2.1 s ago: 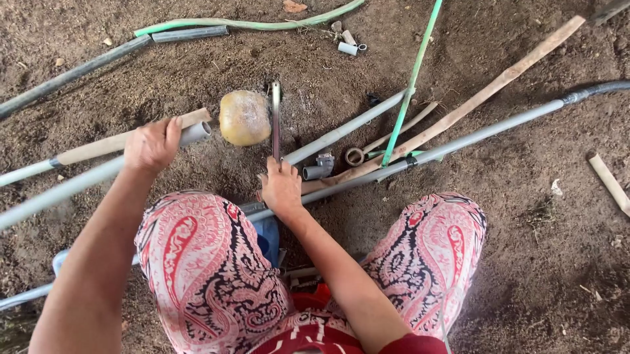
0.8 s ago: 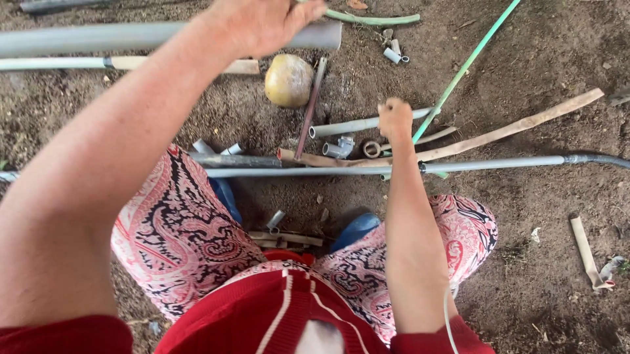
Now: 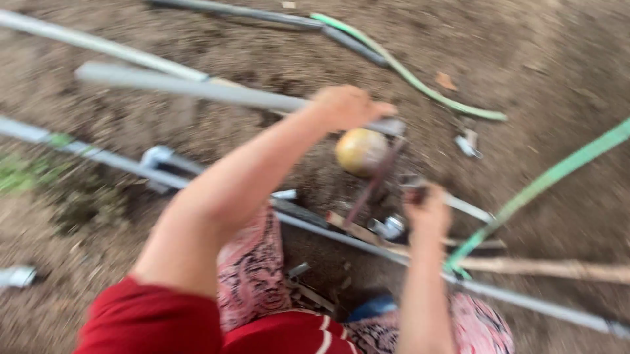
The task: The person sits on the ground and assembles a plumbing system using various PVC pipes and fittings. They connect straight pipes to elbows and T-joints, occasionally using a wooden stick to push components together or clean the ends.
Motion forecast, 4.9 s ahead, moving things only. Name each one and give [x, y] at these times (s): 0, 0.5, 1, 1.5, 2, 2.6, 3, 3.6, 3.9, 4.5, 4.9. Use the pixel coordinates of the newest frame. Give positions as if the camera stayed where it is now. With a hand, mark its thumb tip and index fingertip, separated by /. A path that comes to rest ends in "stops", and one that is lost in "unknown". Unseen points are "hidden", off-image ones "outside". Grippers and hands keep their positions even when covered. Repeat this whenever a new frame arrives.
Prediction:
long thick gray PVC pipe: [241, 95] [269, 93] [296, 115] [268, 109] [280, 111] [278, 108] [280, 109] [298, 114] [309, 129] [312, 145] [245, 78]
short thin gray PVC pipe: [463, 206] [518, 162] [489, 146] [488, 175] [543, 167] [452, 184] [460, 216] stops
gray PVC elbow with pipe stubs: [285, 195] [285, 195] [285, 195] [285, 195] [285, 195] [285, 195] [285, 195] [349, 157] [453, 161] [468, 171] [490, 168]
left hand: [374, 113]/[392, 104] [386, 129]/[389, 119] [385, 134]/[402, 124] [411, 107]/[368, 124] [358, 130]/[409, 108] [395, 111]/[377, 103] [385, 112]/[401, 95] [416, 87]/[412, 94] [452, 112]/[414, 117] [428, 177]/[434, 147] [361, 148]/[361, 140]
right hand: [430, 184]/[431, 186] [517, 171]/[534, 133] [478, 173]/[477, 167] [489, 174]/[491, 176] [519, 175]/[566, 172] [368, 192]/[374, 183] [302, 199]/[291, 187] [364, 158]/[371, 155] [489, 173]/[485, 173] [501, 158]/[482, 154] [473, 172]/[492, 166]

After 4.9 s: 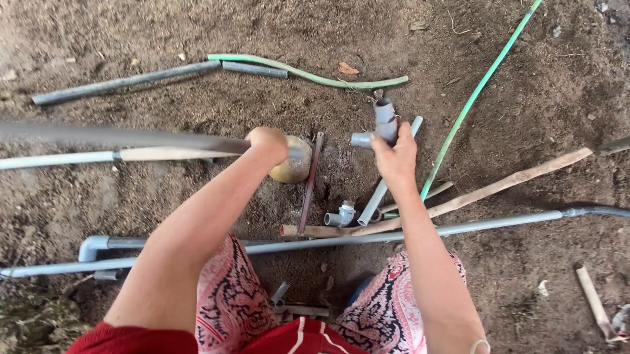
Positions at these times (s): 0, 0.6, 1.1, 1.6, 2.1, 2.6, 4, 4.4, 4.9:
long thick gray PVC pipe: [138, 139] [221, 166] [206, 156] [206, 157] [200, 164] [196, 153] [176, 126] [202, 151] [193, 154]
gray PVC elbow with pipe stubs: [382, 130] [398, 135] [389, 136] [392, 135] [391, 137] [386, 135] [369, 171] [322, 204] [292, 209]
left hand: [278, 156]/[277, 150] [325, 170]/[316, 153] [317, 168]/[311, 146] [316, 171]/[310, 153] [321, 179]/[314, 157] [317, 159]/[312, 143] [303, 165]/[299, 157] [291, 148]/[297, 139] [296, 155]/[290, 134]
right hand: [370, 138]/[384, 127] [384, 130]/[395, 130] [374, 134]/[387, 133] [378, 135]/[388, 131] [374, 136]/[385, 131] [375, 126]/[388, 123] [345, 177]/[348, 161] [316, 209]/[317, 198] [334, 182]/[338, 179]

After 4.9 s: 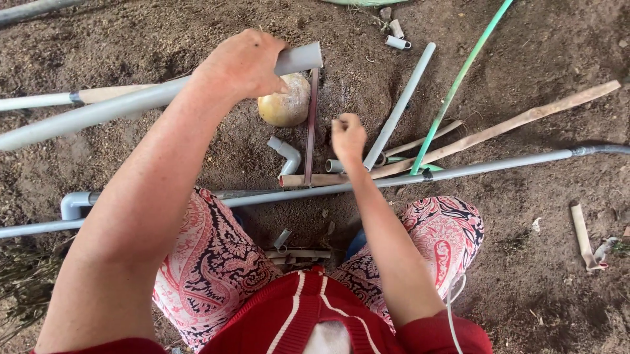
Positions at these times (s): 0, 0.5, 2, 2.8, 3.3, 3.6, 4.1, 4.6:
long thick gray PVC pipe: [157, 96] [155, 98] [145, 156] [187, 112] [186, 109] [175, 108] [167, 107] [163, 111]
gray PVC elbow with threaded metal end: [335, 166] [335, 166] [359, 78] [381, 75] [372, 77] [372, 79] [371, 82] [369, 87]
left hand: [288, 93]/[279, 64] [282, 98]/[271, 65] [339, 104]/[324, 70] [316, 103]/[313, 74] [311, 106]/[308, 79] [307, 106]/[304, 79] [300, 108]/[299, 87] [297, 108]/[300, 88]
right hand: [335, 121]/[338, 118] [378, 144]/[377, 142] [349, 90]/[373, 70] [382, 82]/[396, 56] [368, 89]/[382, 58] [366, 94]/[379, 62] [365, 102]/[377, 67] [361, 109]/[371, 70]

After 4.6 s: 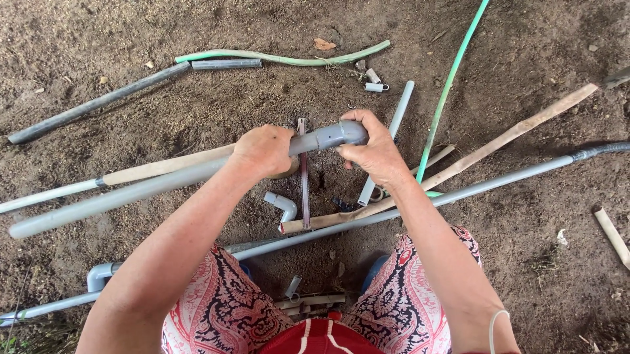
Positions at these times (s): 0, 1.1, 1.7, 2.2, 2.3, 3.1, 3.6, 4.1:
long thick gray PVC pipe: [172, 182] [164, 23] [129, 55] [151, 61] [163, 64] [157, 63] [197, 67] [241, 60]
gray PVC elbow with threaded metal end: [345, 134] [374, 110] [319, 139] [319, 144] [318, 142] [308, 160] [290, 155] [283, 173]
left hand: [287, 162]/[288, 144] [274, 63]/[258, 67] [175, 35]/[188, 46] [174, 35]/[189, 55] [180, 38]/[194, 52] [170, 33]/[185, 49] [232, 60]/[228, 62] [278, 81]/[274, 76]
right hand: [338, 154]/[342, 120] [364, 110]/[371, 100] [304, 160]/[321, 122] [315, 171]/[319, 129] [313, 167]/[315, 130] [301, 175]/[308, 151] [306, 183]/[309, 140] [316, 175]/[308, 153]

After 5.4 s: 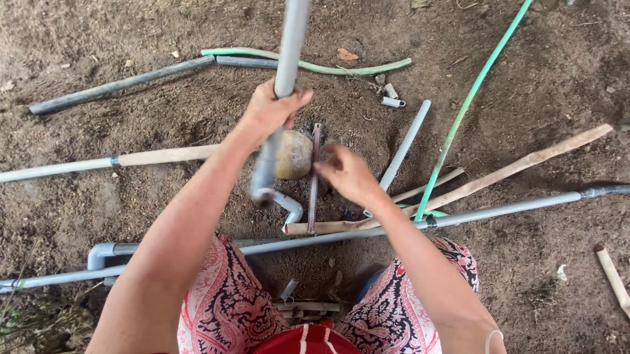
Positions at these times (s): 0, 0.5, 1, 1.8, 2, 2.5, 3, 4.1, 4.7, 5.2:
long thick gray PVC pipe: [287, 69] [345, 121] [303, 133] [215, 148] [246, 135] [237, 141] [240, 145] [240, 142] [230, 145] [220, 149]
short thin gray PVC pipe: [400, 155] [400, 155] [400, 155] [400, 155] [400, 155] [400, 155] [400, 155] [409, 139] [413, 139] [417, 144]
gray PVC elbow with threaded metal end: [262, 187] [173, 148] [125, 148] [87, 175] [116, 187] [98, 177] [106, 187] [110, 190] [105, 185] [100, 186]
reddish hacksaw blade: [314, 179] [314, 179] [314, 179] [314, 179] [314, 179] [335, 176] stops
roll of black tape: [391, 200] [391, 200] [391, 200] [391, 200] [391, 200] [391, 200] [391, 200] [391, 200] [391, 200] [341, 194]
left hand: [309, 90]/[298, 98] [272, 150]/[268, 131] [248, 157]/[246, 145] [255, 163]/[259, 153] [253, 158]/[259, 152] [250, 167]/[249, 141] [252, 165]/[250, 141] [256, 160]/[250, 149] [257, 161]/[249, 139] [256, 157]/[251, 137]
right hand: [317, 165]/[323, 148] [449, 105]/[454, 114] [436, 113]/[439, 111] [334, 191]/[340, 194] [315, 201]/[331, 189] [330, 204]/[334, 199] [340, 196]/[346, 193] [360, 182]/[366, 183] [378, 191]/[385, 193] [345, 212]/[356, 191]

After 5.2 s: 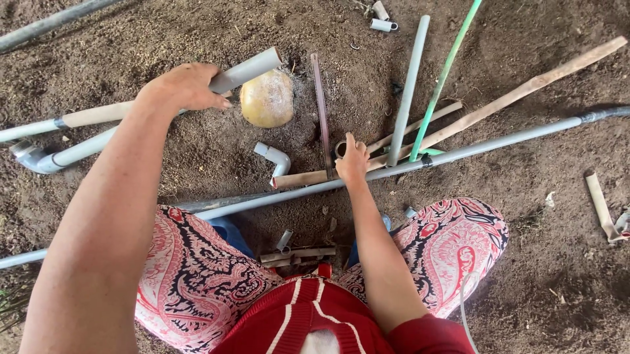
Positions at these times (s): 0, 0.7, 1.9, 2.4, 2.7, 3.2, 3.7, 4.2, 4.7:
long thick gray PVC pipe: [182, 99] [172, 127] stops
gray PVC elbow with threaded metal end: [37, 160] [18, 168] [9, 167] stops
roll of black tape: [342, 149] hidden hidden hidden hidden hidden hidden [440, 38] [405, 77]
left hand: [229, 106]/[218, 81] [242, 112]/[233, 98] [359, 71]/[359, 42] [370, 112]/[363, 49] [369, 105]/[363, 47] [369, 103]/[365, 37] [369, 98]/[362, 44] [373, 112]/[373, 49] [353, 123]/[361, 60]
right hand: [338, 159]/[348, 135] [359, 105]/[376, 59] [366, 86]/[378, 59] [388, 78]/[388, 74] [387, 78]/[384, 78] [379, 83]/[377, 79] [381, 78]/[379, 73] [385, 73]/[383, 67] [365, 86]/[381, 69]

